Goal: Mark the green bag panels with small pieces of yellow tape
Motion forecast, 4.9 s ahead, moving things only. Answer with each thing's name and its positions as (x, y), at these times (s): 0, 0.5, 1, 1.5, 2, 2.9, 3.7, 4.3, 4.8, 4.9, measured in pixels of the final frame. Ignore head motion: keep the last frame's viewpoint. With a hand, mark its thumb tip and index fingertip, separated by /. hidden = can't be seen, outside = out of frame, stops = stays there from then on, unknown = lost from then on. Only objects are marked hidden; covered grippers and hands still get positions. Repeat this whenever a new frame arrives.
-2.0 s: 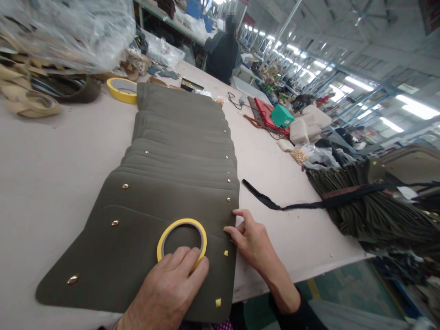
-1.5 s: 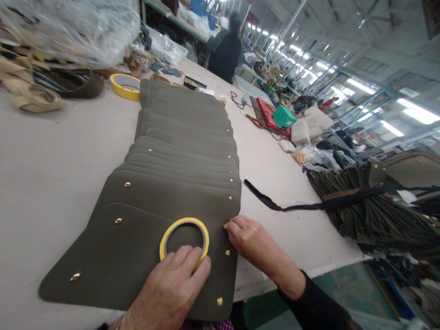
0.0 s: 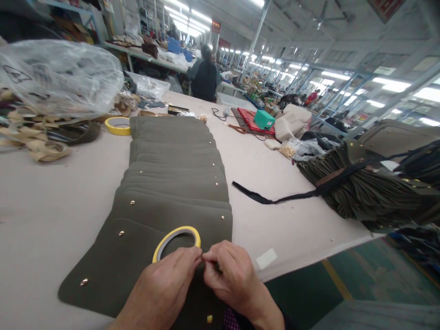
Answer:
thin yellow tape roll: (177, 248) (192, 227) (190, 227) (191, 227) (180, 233) (189, 222) (190, 230) (191, 221) (196, 214) (193, 211)
green bag panel: (148, 240) (148, 240) (148, 240) (148, 240) (148, 240) (165, 265) hidden hidden hidden hidden
green bag panel: (173, 216) (173, 216) (173, 216) (173, 216) (173, 216) (168, 221) (155, 280) (157, 267) stops
green bag panel: (176, 204) (176, 204) (176, 204) (176, 204) (175, 203) (173, 207) (142, 239) (136, 238) stops
left hand: (195, 264)/(200, 266) (204, 241)/(208, 245) (202, 242)/(207, 244) (202, 243)/(208, 245) (189, 271)/(200, 252) (203, 242)/(210, 230) (202, 245)/(210, 227) (209, 233)/(212, 236) (206, 228)/(212, 226) (204, 225)/(212, 221)
right hand: (210, 261)/(203, 266) (225, 217)/(223, 222) (224, 218)/(222, 214) (223, 218)/(220, 223) (222, 219)/(219, 221) (227, 223)/(223, 220) (215, 242)/(207, 242) (215, 231)/(215, 237) (230, 212)/(230, 219) (230, 212)/(229, 219)

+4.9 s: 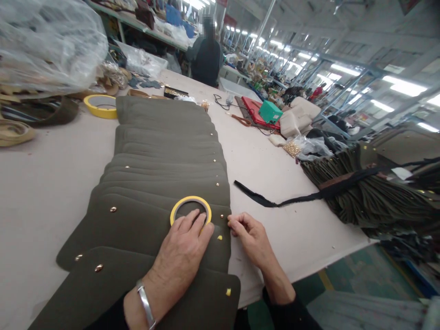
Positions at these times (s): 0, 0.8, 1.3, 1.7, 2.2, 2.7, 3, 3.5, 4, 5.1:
green bag panel: (155, 220) (155, 220) (155, 220) (155, 220) (155, 220) (155, 220) (155, 220) (145, 234) (147, 228) (147, 228)
left hand: (203, 235)/(212, 229) (210, 239)/(215, 235) (206, 242)/(212, 243) (204, 241)/(210, 241) (205, 240)/(210, 239) (205, 241)/(211, 239) (204, 242)/(209, 240) (212, 231)/(212, 228) (207, 236)/(218, 210) (203, 240)/(208, 241)
right hand: (233, 219)/(232, 226) (228, 254)/(227, 262) (225, 254)/(220, 260) (230, 246)/(224, 236) (226, 254)/(222, 260) (229, 247)/(226, 233) (225, 259)/(219, 264) (225, 249)/(223, 260) (228, 238)/(221, 228) (229, 220)/(227, 224)

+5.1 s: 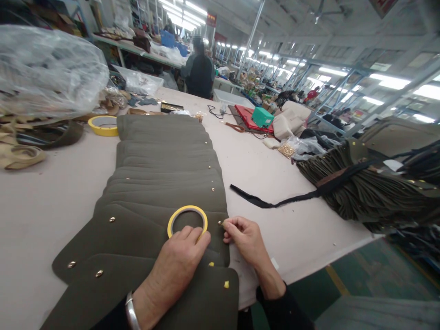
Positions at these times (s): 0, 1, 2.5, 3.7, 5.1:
thin yellow tape roll: (188, 226) (185, 227) (186, 223) (186, 218) (184, 216)
green bag panel: (159, 210) (159, 210) (159, 210) (159, 210) (157, 219)
left hand: (200, 243)/(205, 244) (196, 244)/(202, 247) (205, 238)/(209, 242) (200, 232)/(204, 235) (201, 227)/(206, 218)
right hand: (224, 222)/(223, 227) (221, 228)/(216, 229) (218, 237)/(213, 240) (219, 219)/(215, 222) (226, 222)/(227, 209)

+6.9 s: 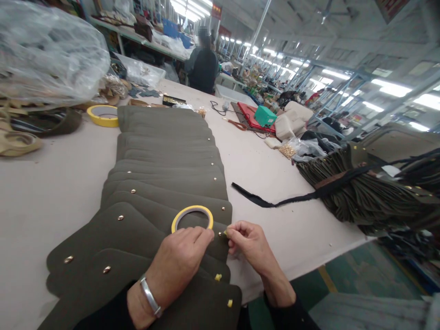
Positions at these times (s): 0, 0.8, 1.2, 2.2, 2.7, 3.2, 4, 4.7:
thin yellow tape roll: (192, 225) (188, 223) (190, 224) (194, 225) (195, 218) (198, 214) (192, 210) (194, 217)
left hand: (209, 241)/(212, 244) (201, 241)/(205, 245) (201, 244)/(204, 247) (209, 240)/(215, 216) (213, 234)/(215, 240) (210, 232)/(212, 235) (205, 220)/(208, 224) (209, 230)/(215, 207)
right hand: (226, 229)/(226, 235) (226, 228)/(224, 222) (221, 234)/(220, 240) (220, 236)/(212, 238) (222, 227)/(221, 231) (224, 209)/(222, 214) (223, 210)/(219, 212) (220, 231)/(211, 229)

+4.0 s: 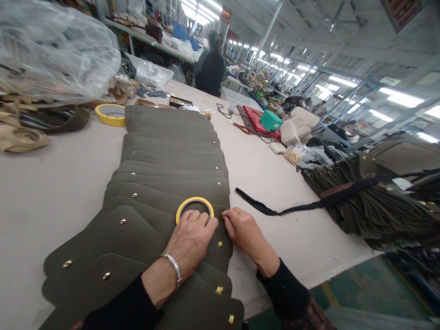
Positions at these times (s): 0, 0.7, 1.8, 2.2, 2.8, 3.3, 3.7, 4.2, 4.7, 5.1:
thin yellow tape roll: (195, 215) (198, 225) (195, 231) (195, 229) (191, 224) (198, 226) (200, 224) (200, 216) (197, 205) (197, 206)
left hand: (207, 227)/(211, 231) (213, 239)/(220, 215) (209, 247)/(212, 251) (208, 245)/(213, 249) (210, 240)/(210, 244) (212, 237)/(222, 215) (213, 239)/(224, 219) (216, 227)/(216, 235) (209, 222)/(212, 225) (209, 224)/(211, 227)
right hand: (226, 216)/(222, 218) (224, 241)/(215, 238) (227, 246)/(225, 250) (225, 245)/(221, 241) (223, 244)/(221, 248) (230, 237)/(222, 233) (225, 239)/(215, 239) (225, 229)/(222, 232) (228, 209)/(226, 215) (225, 209)/(222, 213)

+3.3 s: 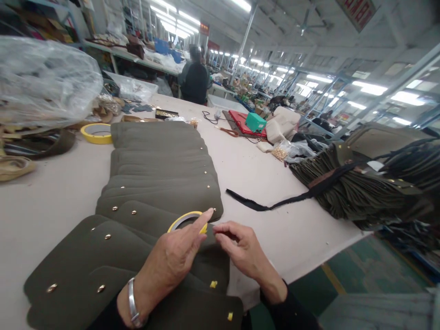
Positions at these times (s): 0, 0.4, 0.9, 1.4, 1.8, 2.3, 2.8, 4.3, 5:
thin yellow tape roll: (188, 228) (189, 227) (189, 220) (189, 211) (189, 212) (183, 212) (196, 214) (187, 202) (187, 204)
left hand: (202, 237)/(210, 216) (203, 239)/(211, 219) (205, 228)/(207, 236) (201, 225)/(204, 227) (202, 227)/(204, 229) (201, 227)/(203, 231) (209, 228)/(207, 228) (202, 214)/(205, 218) (200, 217)/(203, 220)
right hand: (220, 236)/(212, 233) (215, 238)/(205, 239) (215, 229)/(212, 232) (218, 210)/(218, 216) (216, 210)/(214, 215) (220, 213)/(215, 215) (214, 211)/(214, 219) (211, 193)/(212, 197) (209, 191)/(209, 188)

